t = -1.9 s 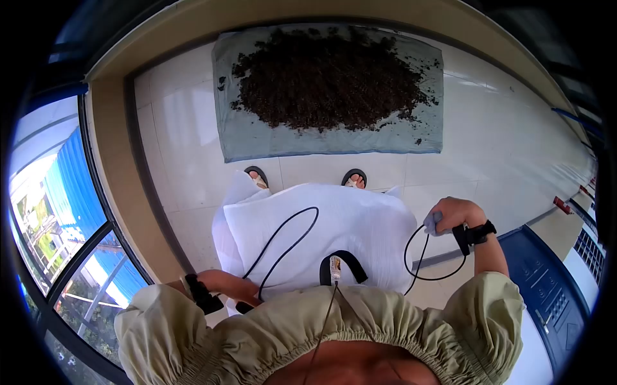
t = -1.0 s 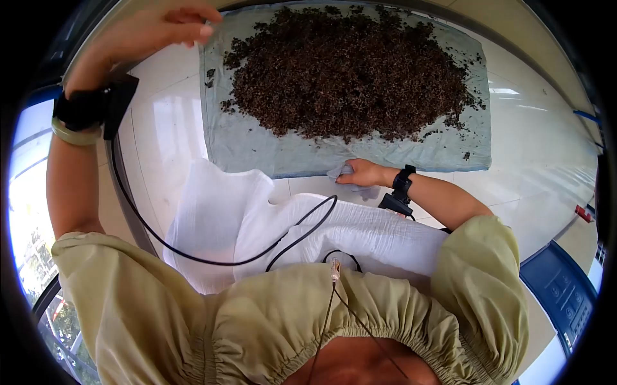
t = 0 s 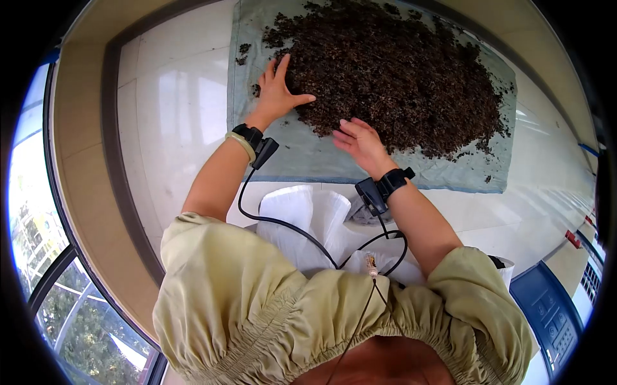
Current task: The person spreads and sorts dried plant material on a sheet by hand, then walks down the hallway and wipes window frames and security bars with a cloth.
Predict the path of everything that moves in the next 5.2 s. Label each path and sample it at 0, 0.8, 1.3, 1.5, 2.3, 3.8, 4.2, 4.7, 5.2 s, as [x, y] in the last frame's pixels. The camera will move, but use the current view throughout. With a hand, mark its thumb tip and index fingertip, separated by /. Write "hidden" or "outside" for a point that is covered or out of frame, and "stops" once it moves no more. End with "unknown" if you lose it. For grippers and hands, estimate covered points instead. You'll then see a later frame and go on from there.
left hand: [311, 99]/[287, 56] [275, 71]/[273, 66] [272, 88]/[275, 73] [273, 86]/[277, 73] [290, 100]/[293, 77] outside [294, 47]/[269, 12] [279, 109]/[280, 91] [267, 143]/[274, 112]
right hand: [343, 122]/[349, 120] [353, 115]/[354, 109] [344, 130]/[347, 117] [343, 131]/[346, 117] [342, 129]/[349, 104] [329, 128]/[330, 110] [337, 140]/[335, 110] [342, 133]/[330, 110] [351, 135]/[348, 127]

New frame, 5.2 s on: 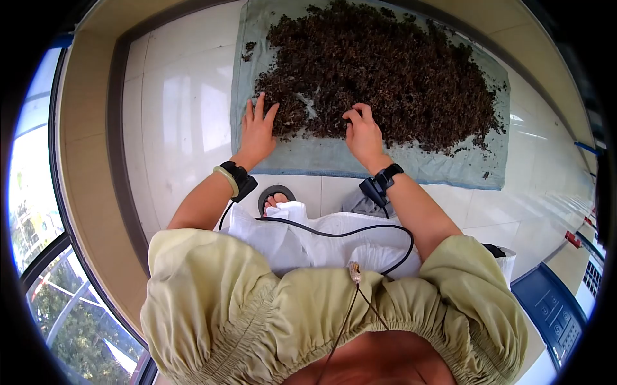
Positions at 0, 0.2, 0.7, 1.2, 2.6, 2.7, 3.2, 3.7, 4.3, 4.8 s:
left hand: [268, 135]/[276, 104] [281, 140]/[290, 107] [282, 132]/[283, 117] [332, 118]/[341, 94] [345, 92]/[349, 58] [346, 91]/[349, 56] [331, 79]/[333, 49] [329, 89]/[337, 45] [326, 97]/[348, 48] [328, 99]/[347, 49]
right hand: [350, 125]/[347, 117] [346, 129]/[336, 111] [346, 138]/[346, 126] [381, 114]/[380, 84] [351, 82]/[353, 64] [359, 79]/[357, 64] [359, 77]/[350, 74] [358, 81]/[352, 75] [344, 87]/[342, 80] [349, 80]/[344, 78]

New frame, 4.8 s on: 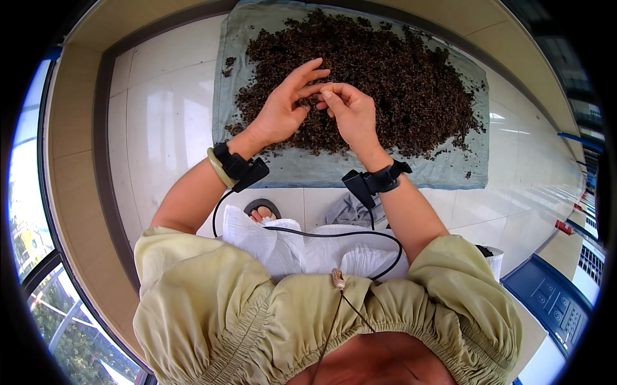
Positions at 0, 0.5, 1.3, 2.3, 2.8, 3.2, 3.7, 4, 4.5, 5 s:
pile of dried dark brown plant material: [359, 83] [359, 83] [355, 73] [367, 87] [366, 89] [359, 91] [374, 93] [374, 93] [384, 96] [407, 100]
left hand: [304, 111]/[321, 62] [287, 106]/[293, 77] [304, 75]/[316, 54] [351, 93]/[373, 66] [311, 101]/[325, 88] [308, 130]/[326, 113] [323, 118]/[341, 100] [390, 109]/[405, 84] [403, 128]/[414, 92] [402, 107]/[406, 86]
right hand: [325, 92]/[320, 91] [354, 96]/[359, 97] [356, 104]/[358, 85] [389, 122]/[394, 94] [431, 126]/[431, 114] [456, 135]/[459, 117] [546, 189]/[546, 164] [490, 142]/[494, 114] [414, 105]/[414, 83] [473, 107]/[477, 101]

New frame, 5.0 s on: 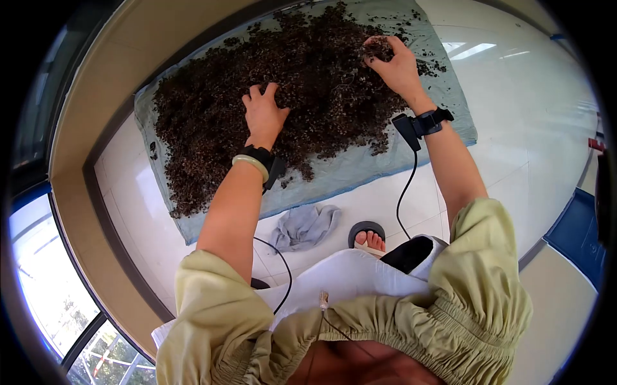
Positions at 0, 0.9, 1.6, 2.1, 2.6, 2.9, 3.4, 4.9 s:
pile of dried dark brown plant material: [289, 98] [303, 103] [298, 110] [298, 109] [293, 112] [293, 111] [288, 110] [270, 89]
left hand: [284, 111]/[275, 87] [285, 144]/[279, 116] [240, 165]/[221, 153] [255, 164]/[223, 142] [251, 184]/[245, 166] [264, 187]/[252, 168] [279, 176]/[261, 153] [310, 159]/[301, 119]
right hand: [371, 54]/[372, 42] [376, 108]/[375, 73] [394, 109]/[391, 88] [363, 127]/[358, 95] [348, 138]/[329, 130] [375, 125]/[364, 117] [352, 112]/[349, 95] [354, 12]/outside

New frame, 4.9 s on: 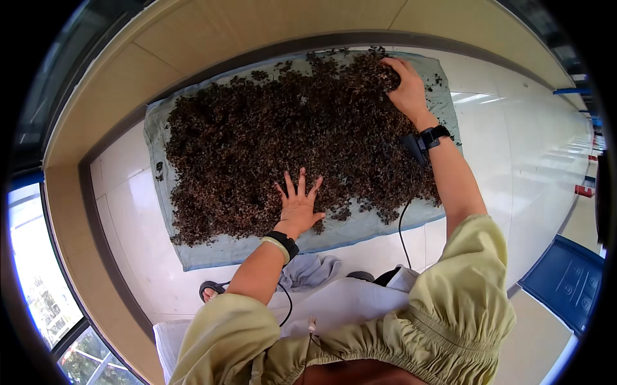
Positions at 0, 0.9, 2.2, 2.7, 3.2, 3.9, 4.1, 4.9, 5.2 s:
pile of dried dark brown plant material: [299, 144] [304, 152] [316, 158] [302, 176] [305, 180] [311, 178] [309, 176] [306, 186] [304, 184]
left hand: [323, 216]/[320, 177] [322, 215]/[320, 177] [285, 228]/[270, 187] [241, 216]/[237, 206] [272, 208]/[261, 197] [278, 228]/[275, 202] [269, 226]/[266, 211] [263, 234]/[264, 220] [315, 253]/[316, 244]
right hand: [394, 85]/[384, 60] [370, 117]/[358, 92] [383, 170]/[385, 139] [404, 165]/[403, 147] [339, 206]/[320, 193] [327, 220]/[304, 208] [326, 211]/[302, 202] [333, 215]/[316, 208] [332, 222]/[320, 215]

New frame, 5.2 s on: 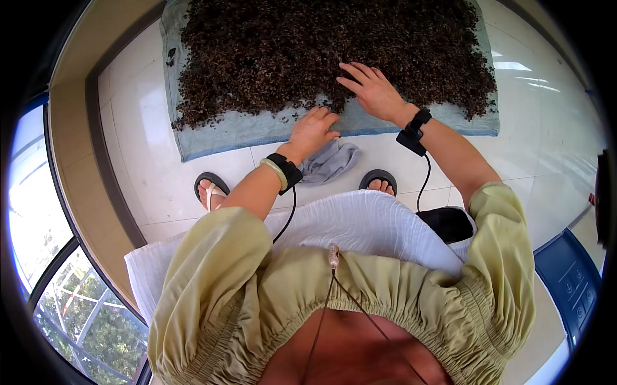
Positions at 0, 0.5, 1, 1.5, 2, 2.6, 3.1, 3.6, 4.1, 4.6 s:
pile of dried dark brown plant material: [330, 50] [334, 44] [320, 41] [285, 34] [281, 37] [268, 43] [279, 39] [287, 30] [295, 28] [311, 31]
left hand: [334, 132]/[336, 121] [287, 91]/[276, 65] [297, 101]/[298, 67] [196, 80]/[213, 49] [210, 68]/[209, 55] [193, 102]/[202, 86] [214, 91]/[214, 65] [192, 73]/[193, 55] [214, 25]/[208, 11] [231, 11]/outside
right hand: [358, 94]/[345, 83] [352, 71]/[324, 57] [374, 79]/[364, 61] [293, 54]/[272, 38] [278, 83]/[271, 72] [287, 28]/[285, 19] [277, 54]/[284, 23] [277, 82]/[272, 52] [273, 87]/[272, 51] [345, 47]/[338, 18]

